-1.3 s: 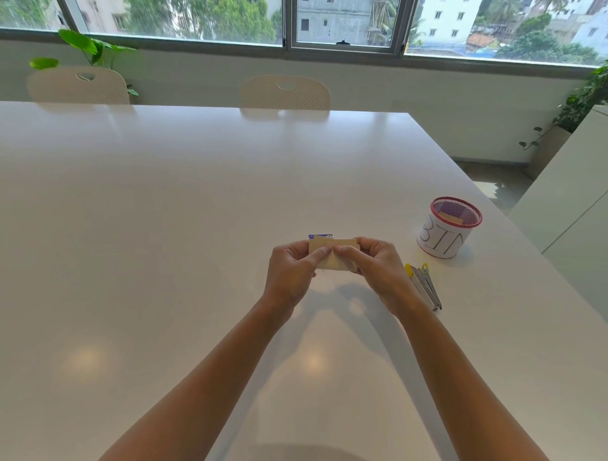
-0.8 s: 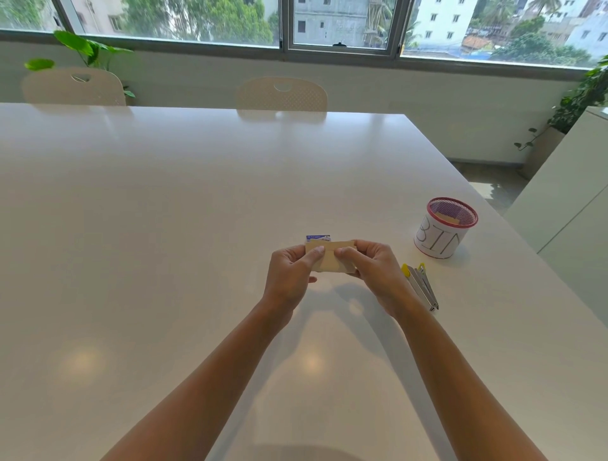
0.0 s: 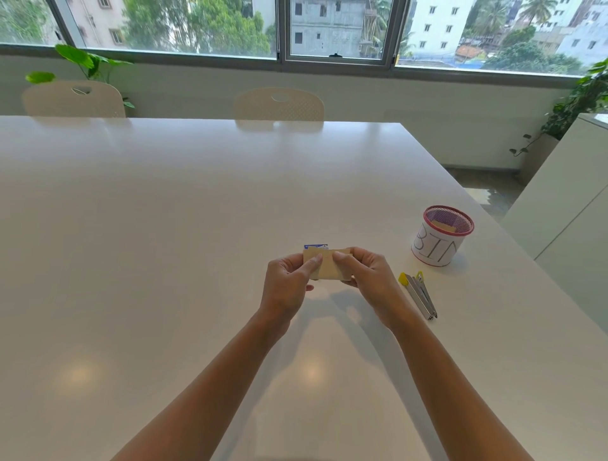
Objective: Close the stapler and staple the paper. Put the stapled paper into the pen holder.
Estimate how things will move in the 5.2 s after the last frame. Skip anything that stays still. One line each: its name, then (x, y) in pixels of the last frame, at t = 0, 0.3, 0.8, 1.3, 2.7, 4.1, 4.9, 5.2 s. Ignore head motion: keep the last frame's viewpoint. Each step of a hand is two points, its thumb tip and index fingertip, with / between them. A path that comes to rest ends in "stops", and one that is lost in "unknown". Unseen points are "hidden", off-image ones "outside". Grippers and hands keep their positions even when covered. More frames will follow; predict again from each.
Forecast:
stapled brown paper: (328, 264) (340, 258) (414, 211) (452, 213) (440, 223) stops
left hand: (317, 253)/(329, 255) (322, 249)/(336, 250) (329, 243)/(346, 246) (322, 244)/(338, 247) (289, 271)/(294, 269) (300, 272)/(299, 274) (289, 265)/(291, 267) (287, 264)/(290, 264)
right hand: (337, 254)/(328, 257) (351, 257)/(352, 247) (433, 207)/(436, 205) (464, 198)/(457, 194) (325, 274)/(323, 276) (335, 270)/(333, 272) (402, 220)/(394, 217) (451, 208)/(450, 205)

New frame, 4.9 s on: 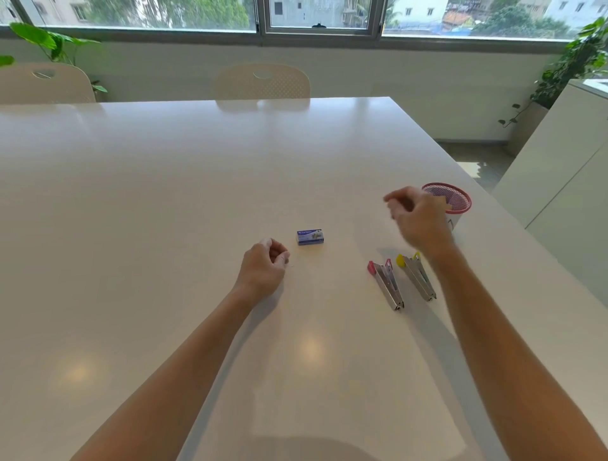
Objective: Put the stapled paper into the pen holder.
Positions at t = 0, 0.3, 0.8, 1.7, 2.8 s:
left hand: (283, 253)/(285, 255) (281, 253)/(284, 252) (261, 248)/(267, 240) (263, 248)/(269, 238) (268, 252)/(278, 245)
right hand: (399, 200)/(390, 198) (449, 185)/(447, 182) (372, 209)/(368, 207) (295, 257)/(296, 259) (443, 185)/(441, 182)

